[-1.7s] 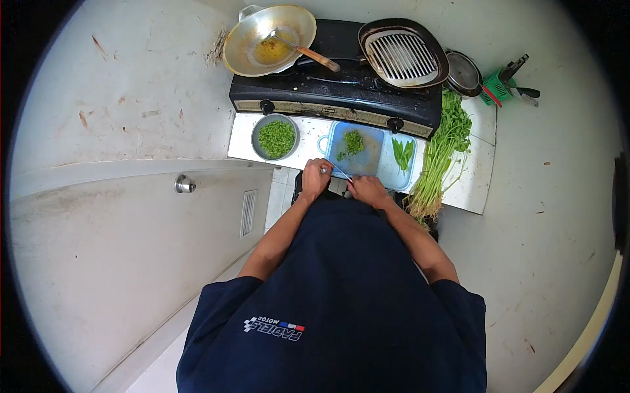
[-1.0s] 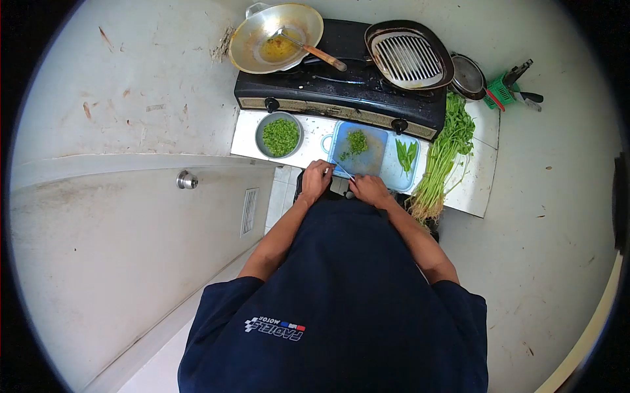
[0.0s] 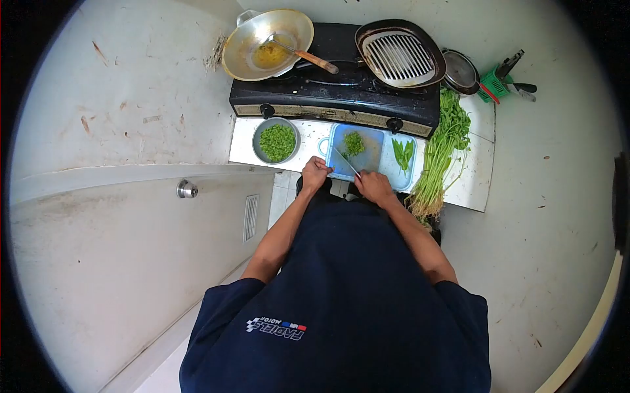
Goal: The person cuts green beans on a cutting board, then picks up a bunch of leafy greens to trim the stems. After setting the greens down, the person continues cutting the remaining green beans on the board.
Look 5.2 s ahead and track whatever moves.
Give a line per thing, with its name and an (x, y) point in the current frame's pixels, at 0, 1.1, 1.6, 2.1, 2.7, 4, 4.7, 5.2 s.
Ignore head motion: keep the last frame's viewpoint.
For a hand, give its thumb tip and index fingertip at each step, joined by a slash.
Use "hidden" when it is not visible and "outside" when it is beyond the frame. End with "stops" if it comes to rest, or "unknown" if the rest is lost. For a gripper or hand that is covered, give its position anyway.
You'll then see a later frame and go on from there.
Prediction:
left hand: (333, 169)/(324, 165) (338, 164)/(323, 161) (337, 164)/(323, 161) (338, 165)/(324, 162) (338, 166)/(327, 163) (337, 166)/(326, 165) (342, 151)/(330, 155) (340, 153)/(328, 149)

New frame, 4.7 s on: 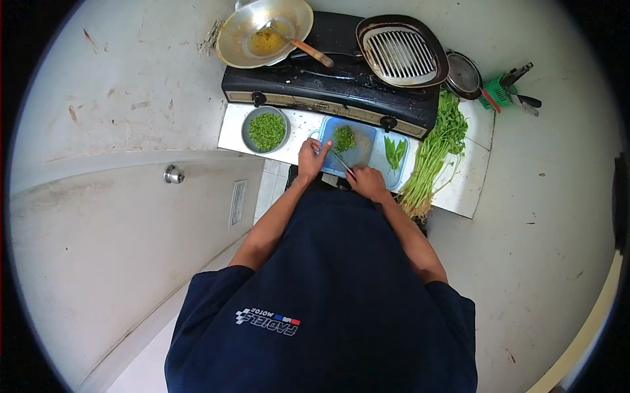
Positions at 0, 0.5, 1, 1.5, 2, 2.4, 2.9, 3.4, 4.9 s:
small kitchen knife with red handle: (348, 168) (352, 164) (354, 159) (355, 159) (354, 161) (354, 159) (352, 158) (350, 159) (361, 152)
left hand: (332, 145)/(319, 148) (329, 147)/(317, 142) (333, 157)/(340, 140) (338, 161)/(344, 143) (336, 162)/(341, 144) (337, 161)/(342, 144) (338, 161)/(344, 145) (332, 160)/(338, 141) (327, 153)/(329, 134)
right hand: (347, 174)/(356, 176) (352, 169)/(360, 172) (357, 168)/(364, 164) (359, 170)/(366, 163) (357, 170)/(365, 165) (358, 169)/(364, 164) (355, 168)/(362, 163) (354, 169)/(359, 164) (363, 158)/(369, 158)

